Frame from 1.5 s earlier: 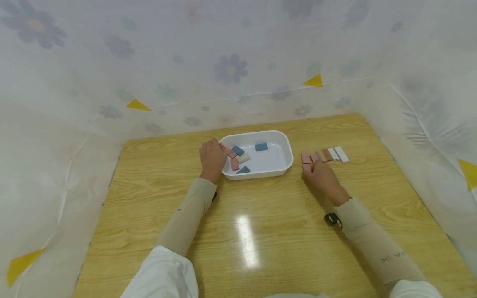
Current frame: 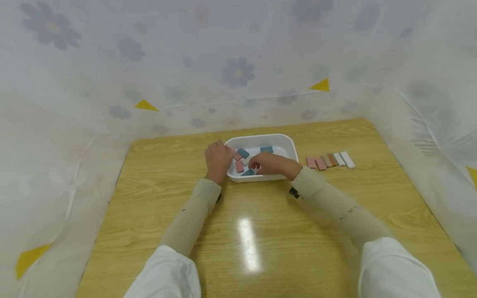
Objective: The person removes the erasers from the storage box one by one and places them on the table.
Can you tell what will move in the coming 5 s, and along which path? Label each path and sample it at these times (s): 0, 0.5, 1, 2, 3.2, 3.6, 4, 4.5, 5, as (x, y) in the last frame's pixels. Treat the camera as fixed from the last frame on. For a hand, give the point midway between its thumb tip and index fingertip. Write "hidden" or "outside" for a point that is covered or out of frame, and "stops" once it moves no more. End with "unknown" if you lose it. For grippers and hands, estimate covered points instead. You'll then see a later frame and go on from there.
blue eraser: (248, 173) (248, 173) (247, 172) (276, 159) (325, 169) (323, 173) (323, 172) (322, 174) hidden
right hand: (254, 171) (251, 173) (251, 172) (282, 160) (330, 173) (328, 177) (326, 179) (327, 172) (292, 158)

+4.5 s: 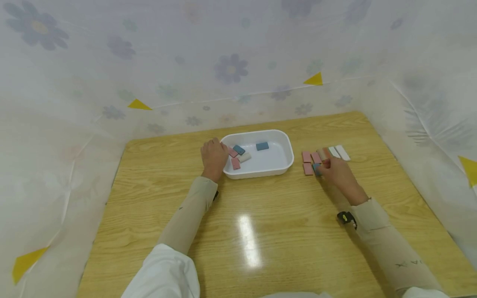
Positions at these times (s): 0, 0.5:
right hand: (322, 166) (287, 153)

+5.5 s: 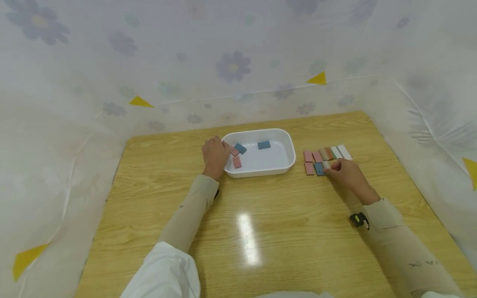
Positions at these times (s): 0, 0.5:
right hand: (332, 169) (302, 148)

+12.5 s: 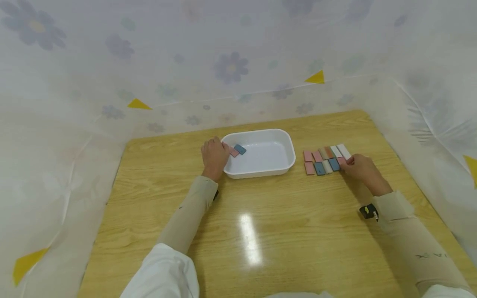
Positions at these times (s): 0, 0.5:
right hand: (346, 165) (330, 150)

